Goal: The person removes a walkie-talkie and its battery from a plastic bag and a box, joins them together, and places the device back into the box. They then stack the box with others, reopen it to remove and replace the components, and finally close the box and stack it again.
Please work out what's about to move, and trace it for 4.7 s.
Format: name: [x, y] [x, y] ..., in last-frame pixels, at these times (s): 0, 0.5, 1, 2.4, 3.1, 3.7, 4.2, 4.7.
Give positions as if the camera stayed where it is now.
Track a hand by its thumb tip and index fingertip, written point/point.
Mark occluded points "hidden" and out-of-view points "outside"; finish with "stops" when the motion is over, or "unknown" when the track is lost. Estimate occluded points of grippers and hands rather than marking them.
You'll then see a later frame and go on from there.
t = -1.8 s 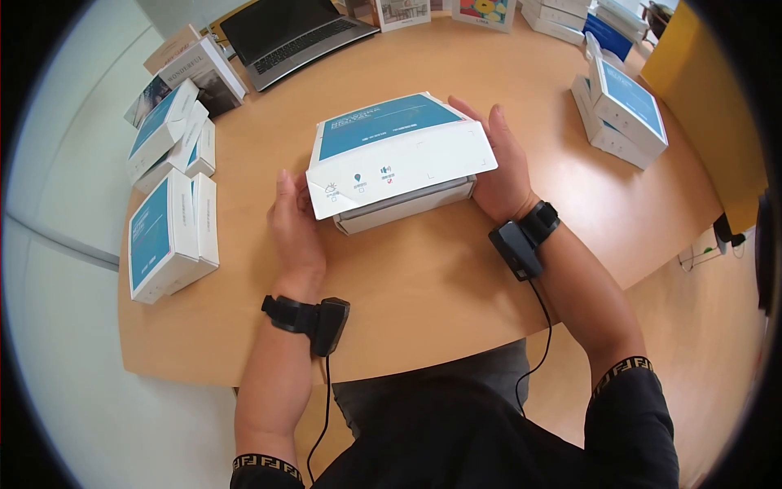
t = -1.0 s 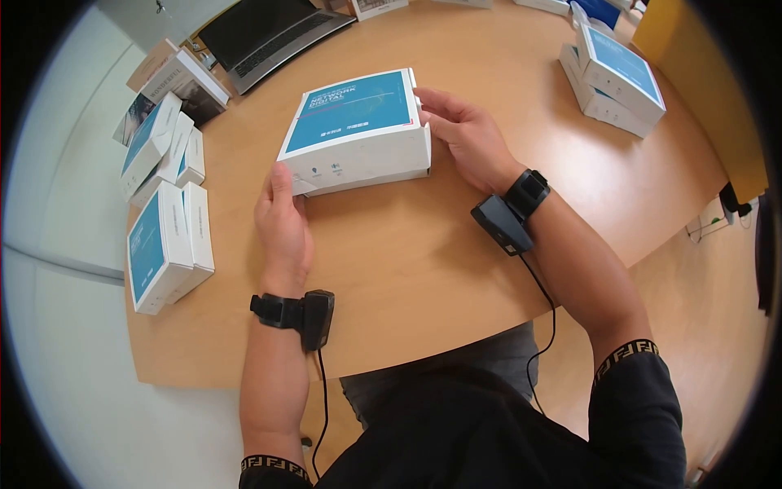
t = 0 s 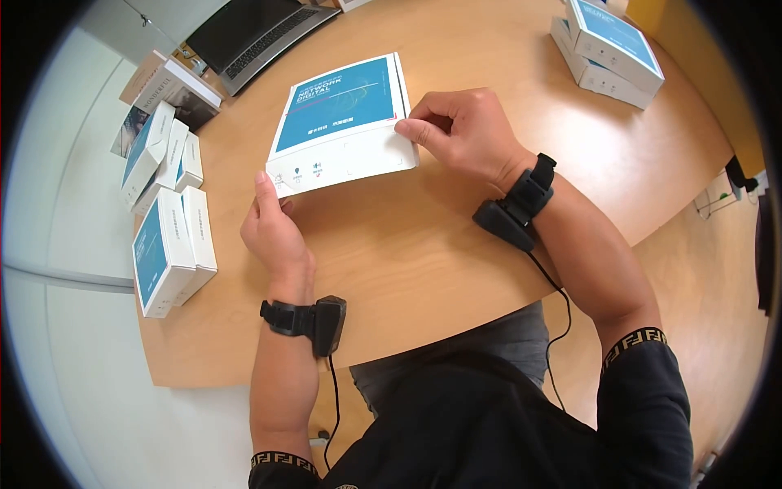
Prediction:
white and teal cardboard box: [343, 122] [344, 124] [353, 114] [359, 99] [427, 65] [614, 29] stops
left hand: [256, 175]/[283, 174] [263, 177]/[281, 172] [300, 177]/[298, 168] [324, 178]/[320, 178] [336, 175]/[329, 168] [331, 173]/[329, 172] [283, 175]/[280, 174] [135, 297]/[139, 299]
right hand: [400, 126]/[416, 127] [402, 128]/[416, 134] [417, 109]/[426, 109] [417, 107]/[415, 76] [507, 55]/[503, 60] [660, 48]/[660, 58] [471, 71]/[464, 64] [359, 147]/[356, 140]

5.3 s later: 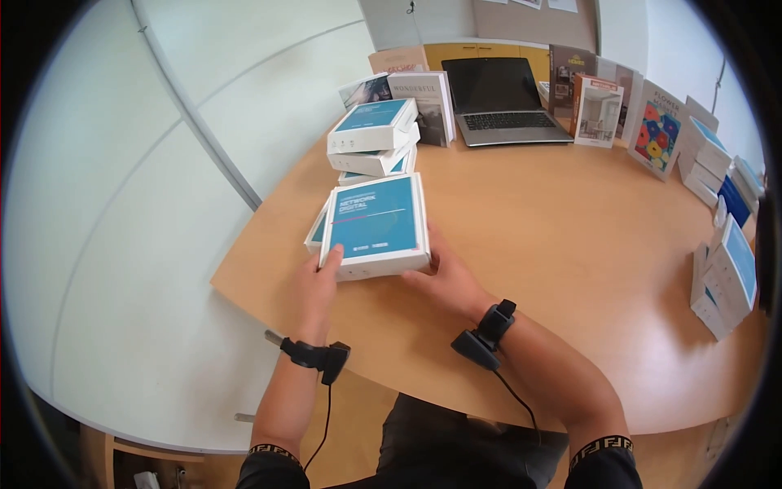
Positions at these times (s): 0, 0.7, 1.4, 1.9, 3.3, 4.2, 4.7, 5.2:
white and teal cardboard box: [376, 225] [514, 245] [535, 245] [541, 247] [543, 260] [539, 251] [538, 251] [532, 243]
left hand: [337, 249]/[337, 249] [481, 254]/[483, 258] [489, 244]/[497, 251] [477, 247]/[495, 240] [518, 296]/[513, 274] [518, 288]/[507, 272] [515, 289]/[504, 274] [508, 281]/[499, 266]
right hand: [407, 274]/[428, 222] [548, 297]/[576, 239] [566, 297]/[590, 247] [575, 294]/[595, 259] [575, 213]/[574, 198] [557, 261]/[551, 224] [561, 261]/[557, 220] [556, 260]/[545, 208]

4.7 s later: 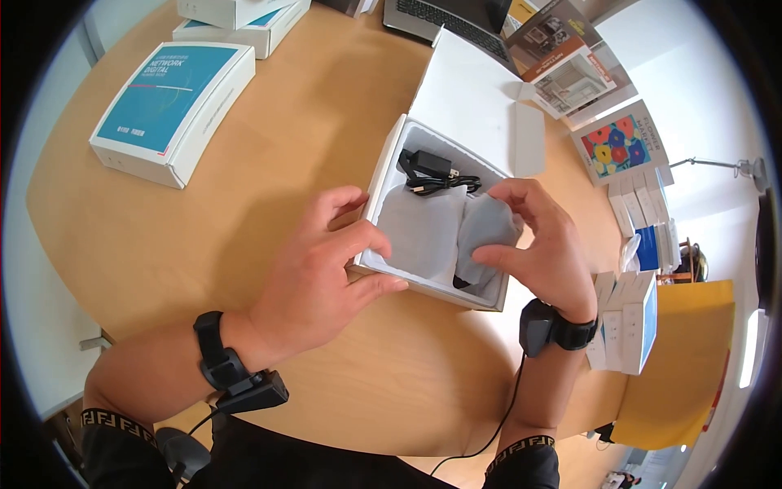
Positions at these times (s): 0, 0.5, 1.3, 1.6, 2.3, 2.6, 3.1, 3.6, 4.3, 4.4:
white and teal cardboard box: [437, 214] [434, 198] [435, 191] [435, 190] [435, 182] [425, 178] stops
black walkie-talkie in a plastic bag: [485, 238] [485, 237] [505, 240] [504, 239] [574, 200] [546, 220] [464, 231] [451, 225] [365, 259] [355, 266]
left hand: [393, 284]/[381, 256] [384, 264]/[377, 239] [379, 257]/[371, 232] [381, 257]/[371, 231] [386, 255]/[375, 222] [395, 284]/[373, 243] [396, 297]/[391, 305] [400, 294]/[394, 309] [369, 326]/[362, 195] [385, 329]/[369, 202]
right hand: [478, 258]/[496, 193] [480, 269]/[498, 177] [595, 240]/[636, 186] [485, 283]/[505, 175] [604, 185]/[596, 147] [580, 200]/[572, 156] [435, 288]/[520, 161] [396, 283]/[418, 208] [345, 329]/[411, 216] [338, 342]/[396, 227]

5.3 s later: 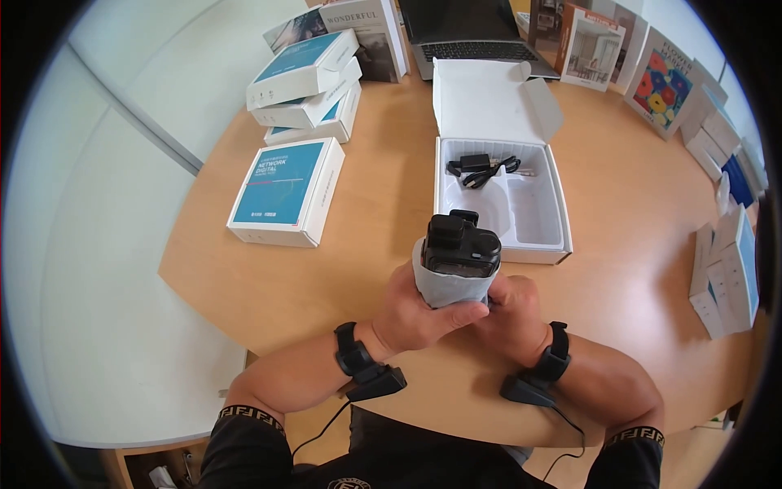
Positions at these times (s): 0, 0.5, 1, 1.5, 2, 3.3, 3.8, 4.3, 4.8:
black walkie-talkie in a plastic bag: [457, 262] [461, 263] [456, 265] [495, 294] [512, 290] [511, 279] stops
left hand: [479, 316]/[474, 262] [483, 310]/[471, 251] [467, 300]/[457, 246] [487, 328]/[489, 272] [492, 321]/[489, 277] [492, 314]/[485, 267] stops
right hand: [451, 307]/[450, 262] [453, 303]/[453, 263] [527, 268]/[529, 240] [478, 185]/[469, 151] [473, 193]/[467, 168] [471, 186]/[468, 166] [473, 184]/[468, 166] [474, 170]/[473, 150] [473, 181]/[468, 161]

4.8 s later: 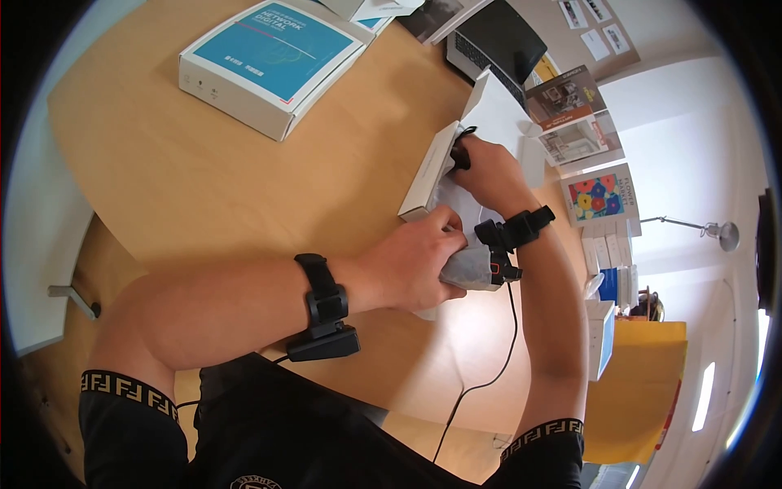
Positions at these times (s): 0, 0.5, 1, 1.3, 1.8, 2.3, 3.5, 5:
white and teal cardboard box: [457, 196] [462, 191] [451, 181] [445, 185] [443, 189] [436, 196] stops
black walkie-talkie in a plastic bag: [477, 268] [476, 265] [469, 253] [464, 256] [463, 260] [462, 263] [457, 267] [456, 262]
black charger with cable and strap: [461, 152] [560, 177] [530, 251] [521, 246] [539, 163] [516, 164] [516, 153] [490, 175]
right hand: [460, 173]/[463, 154] [557, 166]/[563, 165] [532, 241]/[536, 232] [521, 240]/[528, 229] [524, 173]/[533, 145] [504, 175]/[505, 145] [504, 170]/[509, 140] [491, 205]/[493, 176]

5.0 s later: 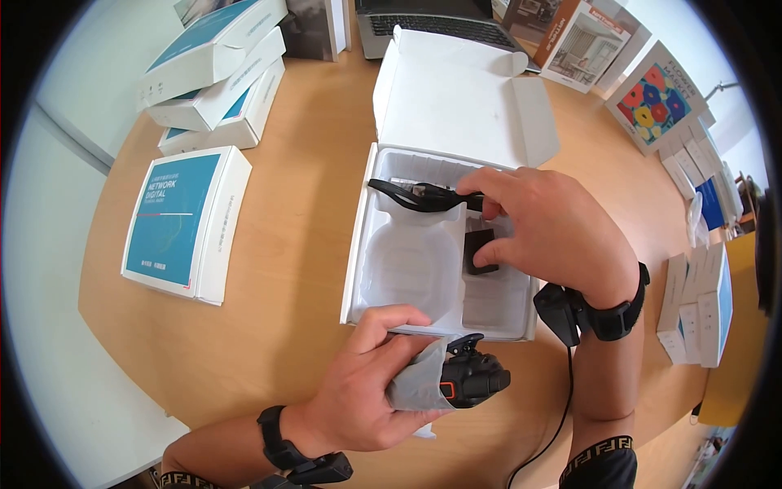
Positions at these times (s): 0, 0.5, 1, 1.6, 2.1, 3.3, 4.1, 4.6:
white and teal cardboard box: [440, 242] [434, 242] [433, 242] [433, 241] [431, 244] [414, 248] [406, 248] [404, 249]
black charger with cable and strap: [459, 218] [463, 207] [463, 196] [454, 193] [460, 193] [430, 190] [416, 189] [421, 188]
right hand: [494, 248]/[479, 200] [496, 230]/[467, 186] [506, 198]/[489, 181] [477, 200]/[459, 180] [495, 186]/[473, 157] [457, 185]/[447, 152] [457, 199]/[437, 167] [471, 195]/[447, 162]

